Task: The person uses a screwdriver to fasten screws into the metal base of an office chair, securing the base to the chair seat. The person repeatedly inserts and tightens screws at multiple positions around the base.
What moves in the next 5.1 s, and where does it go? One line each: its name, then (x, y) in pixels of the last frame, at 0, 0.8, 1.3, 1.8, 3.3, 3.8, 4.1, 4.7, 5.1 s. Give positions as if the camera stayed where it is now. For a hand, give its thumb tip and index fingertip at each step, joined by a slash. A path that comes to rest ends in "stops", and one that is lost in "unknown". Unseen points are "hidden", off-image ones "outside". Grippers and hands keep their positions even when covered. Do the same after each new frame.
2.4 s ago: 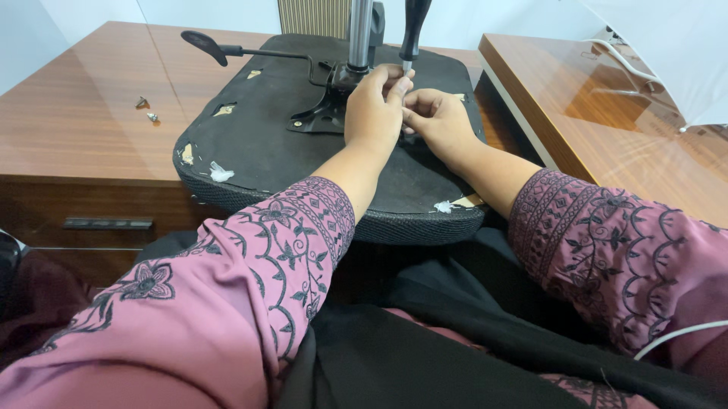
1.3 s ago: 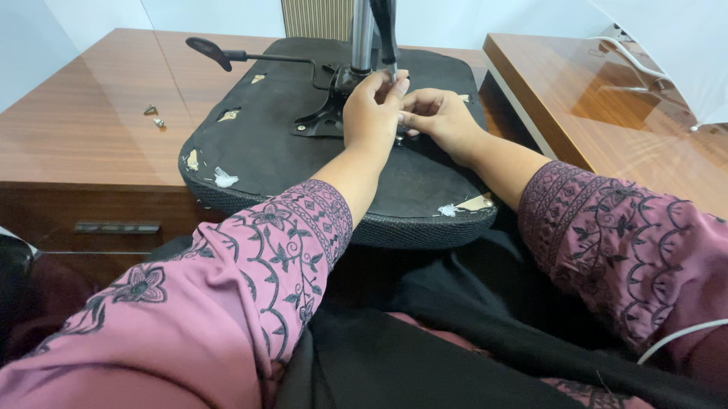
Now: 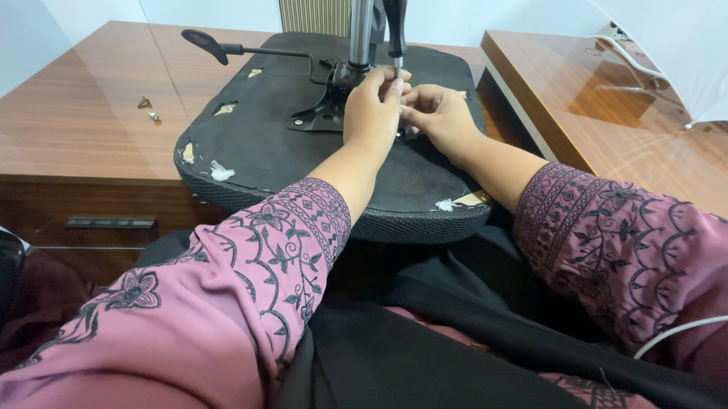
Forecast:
black-handled screwdriver: (397, 51) (402, 52) (408, 56) (403, 80) (402, 101) (402, 92) (402, 87) (402, 76) (403, 59)
left hand: (403, 80)/(405, 76) (405, 89)/(405, 74) (404, 96)/(407, 72) (404, 101)/(401, 76) (404, 111)/(403, 99) (405, 108)/(399, 108) (404, 104)/(401, 108) (404, 92)/(408, 86) (402, 86)/(406, 79)

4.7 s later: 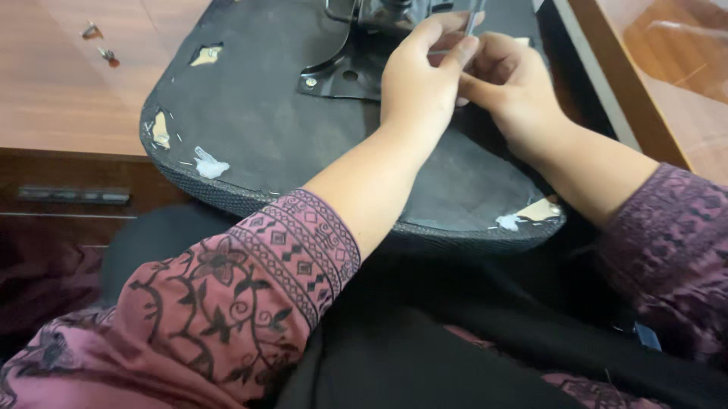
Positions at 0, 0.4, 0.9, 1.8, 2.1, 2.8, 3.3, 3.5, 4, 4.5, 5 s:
black-handled screwdriver: (472, 11) outside outside outside outside outside outside outside outside outside outside
small metal screw: hidden (449, 102) (451, 94) (443, 96) (442, 100) (443, 98) (432, 93) (443, 97) (440, 95) (443, 98) (448, 102)
left hand: (470, 37)/(474, 26) (468, 27)/(474, 15) (472, 36)/(477, 1) (475, 14)/(473, 18) outside/(461, 33) outside outside/(425, 20) outside/(425, 17) outside/(426, 20) outside/(429, 22) outside/(432, 22)
right hand: (453, 79)/(453, 68) (452, 75)/(460, 74) (456, 66)/(453, 62) (450, 63)/(451, 62) (446, 68)/(449, 64) (453, 97)/(443, 83) (435, 102)/(438, 90) (444, 106)/(445, 95) (441, 107)/(457, 92) (450, 102)/(445, 91) (457, 92)/(443, 84)

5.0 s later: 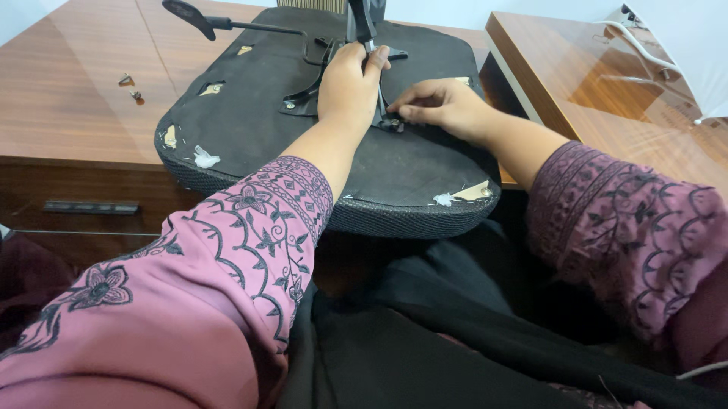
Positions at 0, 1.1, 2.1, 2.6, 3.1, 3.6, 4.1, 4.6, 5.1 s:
black-handled screwdriver: (366, 36) (363, 37) (352, 42) (354, 40) (355, 43) (357, 44) (358, 43) (359, 42) (365, 39)
right hand: (400, 113)/(391, 110) (394, 124)/(398, 117) (402, 122)/(395, 117) (387, 120)/(400, 106) (391, 102)/(394, 100) (398, 123)/(390, 113) (392, 133)/(406, 122) (401, 125)/(400, 115) (404, 108)/(391, 97)

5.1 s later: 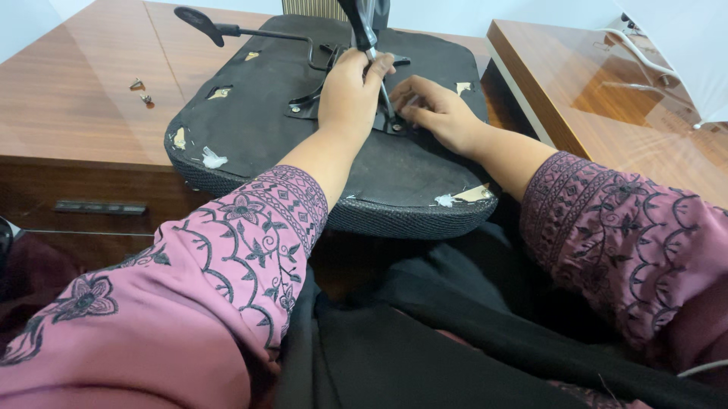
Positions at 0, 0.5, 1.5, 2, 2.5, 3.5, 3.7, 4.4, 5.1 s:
black-handled screwdriver: (367, 43) (385, 48) (402, 39) (415, 45) (405, 43) (403, 42) (402, 42) (399, 42) (407, 45)
left hand: (390, 55)/(385, 70) (403, 66)/(393, 71) (403, 71)/(404, 62) (410, 75)/(413, 70) (405, 76)/(405, 58) (404, 74)/(407, 68) (406, 72)/(408, 65) (402, 73)/(406, 63) (414, 75)/(400, 71)
right hand: (407, 112)/(394, 101) (395, 112)/(392, 105) (395, 109)/(400, 105) (398, 104)/(398, 104) (398, 102)/(390, 99) (397, 102)/(396, 105) (396, 101)/(396, 105) (396, 106)/(394, 102) (405, 100)/(402, 74)

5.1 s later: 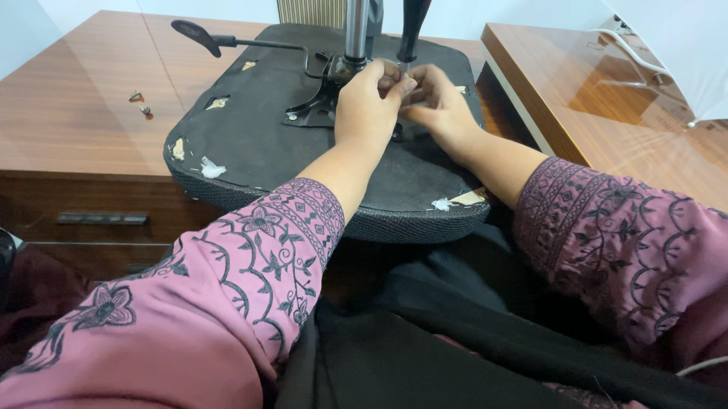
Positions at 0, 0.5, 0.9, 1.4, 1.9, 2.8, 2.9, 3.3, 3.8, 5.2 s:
black-handled screwdriver: (406, 53) (405, 52) (403, 50) (403, 55) (404, 56) (404, 55) (404, 55) (403, 55) (413, 57) (425, 56)
left hand: (413, 83)/(399, 79) (411, 83)/(399, 82) (410, 82)/(398, 82) (408, 88)/(398, 85) (410, 88)/(396, 86) (410, 85)/(396, 83) (409, 84)/(396, 83) (410, 83)/(397, 82) (414, 87)/(403, 81) (416, 97)/(410, 91)
right hand: (405, 107)/(402, 82) (417, 29)/(402, 6) (402, 35)/(397, 18) (399, 47)/(405, 30) (405, 48)/(398, 29) (401, 43)/(399, 26) (402, 44)/(398, 27) (400, 40)/(398, 26) (416, 53)/(406, 36) (425, 46)/(421, 33)

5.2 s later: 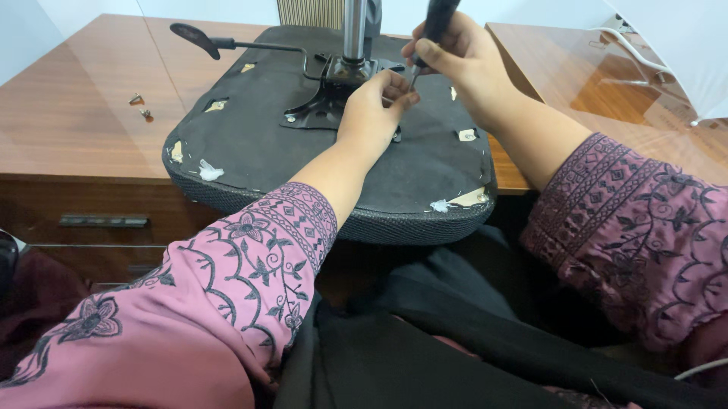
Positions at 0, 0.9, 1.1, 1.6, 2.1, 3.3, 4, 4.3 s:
black-handled screwdriver: (423, 57) (468, 62) (441, 58) (414, 103) (405, 105) (414, 96) (422, 92) (402, 102)
black office chair seat with metal base: (330, 127) (330, 127) (330, 127) (324, 128) (318, 126) (319, 117) (333, 123) (337, 123)
left hand: (415, 98)/(408, 92) (305, 85)/(301, 84) (285, 98)/(267, 85) (285, 103)/(262, 76) (253, 85)/(227, 96) (225, 112)/(217, 140) (254, 143)/(222, 144) (224, 120)/(218, 116)
right hand: (423, 47)/(419, 34) (465, 46)/(478, 51) (438, 69)/(449, 50) (393, 131)/(403, 100) (394, 126)/(393, 107) (404, 105)/(404, 95) (424, 103)/(418, 86) (372, 122)/(401, 94)

